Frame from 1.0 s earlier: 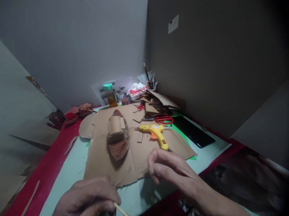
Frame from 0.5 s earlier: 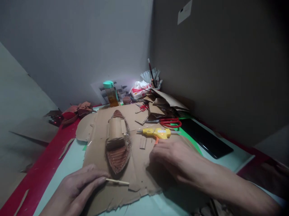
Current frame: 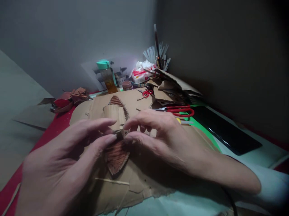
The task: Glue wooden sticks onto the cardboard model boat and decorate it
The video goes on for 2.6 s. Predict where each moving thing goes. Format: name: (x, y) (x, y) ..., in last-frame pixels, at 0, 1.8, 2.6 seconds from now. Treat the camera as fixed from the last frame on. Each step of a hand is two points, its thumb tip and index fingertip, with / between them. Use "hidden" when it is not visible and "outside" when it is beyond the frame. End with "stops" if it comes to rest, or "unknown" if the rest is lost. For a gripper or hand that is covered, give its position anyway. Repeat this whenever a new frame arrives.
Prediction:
right hand: (129, 135)/(126, 133) (125, 141)/(129, 151) (126, 153)/(130, 159)

